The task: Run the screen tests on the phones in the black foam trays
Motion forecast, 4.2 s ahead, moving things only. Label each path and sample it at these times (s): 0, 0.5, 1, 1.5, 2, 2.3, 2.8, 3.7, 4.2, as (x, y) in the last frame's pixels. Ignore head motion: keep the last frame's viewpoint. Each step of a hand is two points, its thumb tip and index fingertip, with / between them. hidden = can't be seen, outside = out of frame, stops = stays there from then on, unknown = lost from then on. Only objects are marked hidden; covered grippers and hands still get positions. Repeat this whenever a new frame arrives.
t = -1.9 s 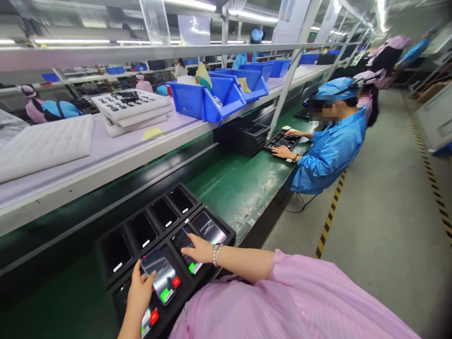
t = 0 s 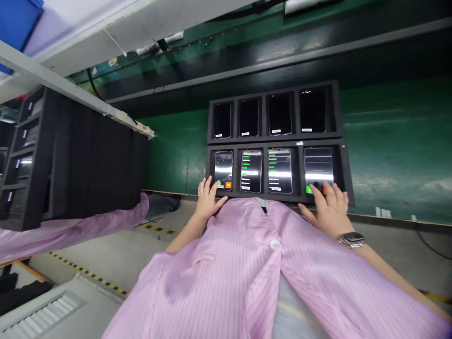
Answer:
left hand: (225, 196)/(219, 182) (249, 191)/(244, 177) (248, 181)/(242, 165) (241, 178)/(234, 162) (224, 177)/(217, 167) (224, 178)/(220, 170) (226, 158)/(221, 148) (259, 140)/(259, 129) (239, 176)/(235, 163)
right hand: (301, 203)/(310, 185) (283, 193)/(287, 180) (278, 184)/(284, 167) (273, 182)/(282, 164) (303, 183)/(316, 168) (310, 186)/(325, 171) (321, 160)/(337, 146) (279, 140)/(283, 123) (316, 186)/(325, 171)

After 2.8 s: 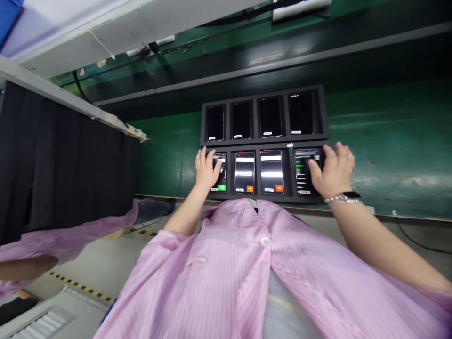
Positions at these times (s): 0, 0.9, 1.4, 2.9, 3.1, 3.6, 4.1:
left hand: (219, 161)/(214, 151) (251, 143)/(250, 132) (232, 178)/(228, 166) (213, 185)/(204, 175) (216, 186)/(207, 175) stops
right hand: (308, 161)/(323, 148) (269, 143)/(273, 126) (305, 186)/(313, 172) (293, 193)/(302, 178) (269, 191)/(274, 176) (240, 189)/(242, 174) (277, 189)/(285, 175)

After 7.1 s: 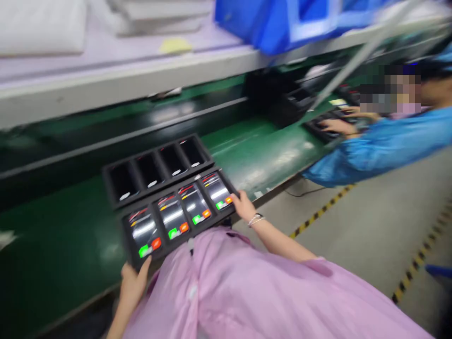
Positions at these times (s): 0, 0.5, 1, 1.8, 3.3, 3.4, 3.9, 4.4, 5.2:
black foam tray with lit phones: (184, 211) (184, 211) (184, 211) (184, 211) (184, 211) (184, 211) (175, 209) (176, 214) (171, 217)
smartphone with lit screen: (172, 216) (172, 216) (172, 216) (172, 216) (172, 216) (172, 216) (162, 216) (166, 222) (157, 222)
smartphone with lit screen: (195, 203) (195, 203) (195, 203) (195, 203) (195, 203) (195, 203) (187, 200) (189, 206) (186, 210)
right hand: (224, 200)/(227, 198) (211, 220)/(211, 202) (210, 226)/(208, 211) (197, 231)/(194, 215) (209, 216)/(212, 199) (210, 214)/(214, 199) (228, 187)/(230, 182) (229, 200)/(225, 193) (227, 209)/(225, 204)

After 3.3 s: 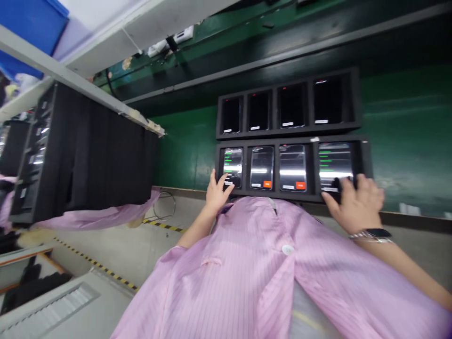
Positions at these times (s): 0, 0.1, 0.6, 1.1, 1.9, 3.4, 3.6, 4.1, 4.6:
left hand: (231, 185)/(225, 174) (230, 185)/(223, 174) (211, 176)/(200, 167) (214, 185)/(210, 175) (196, 184)/(187, 171) (221, 180)/(219, 168) (246, 188)/(246, 176) (254, 159)/(246, 140) (257, 178)/(250, 163)
right hand: (324, 192)/(343, 177) (328, 192)/(344, 179) (416, 178)/(419, 172) (392, 197)/(389, 184) (371, 204)/(368, 196) (357, 189)/(361, 179) (316, 194)/(319, 181) (303, 161)/(310, 146) (293, 190)/(296, 176)

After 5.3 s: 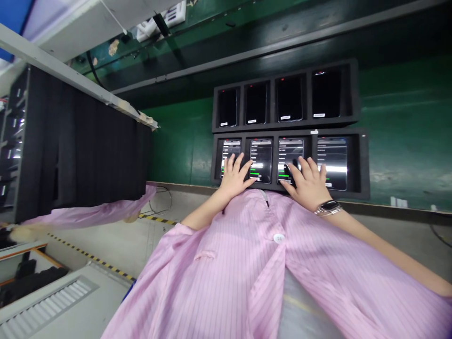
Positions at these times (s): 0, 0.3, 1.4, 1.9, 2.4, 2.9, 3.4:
left hand: (255, 179)/(250, 162) (255, 175)/(250, 159) (233, 168)/(221, 154) (229, 166)/(223, 156) (237, 181)/(231, 167) (263, 186)/(262, 170) (264, 186)/(265, 171)
right hand: (282, 181)/(287, 164) (277, 179)/(281, 162) (308, 177)/(322, 160) (311, 176)/(330, 159) (314, 187)/(327, 173) (293, 185)/(301, 169) (293, 185)/(300, 168)

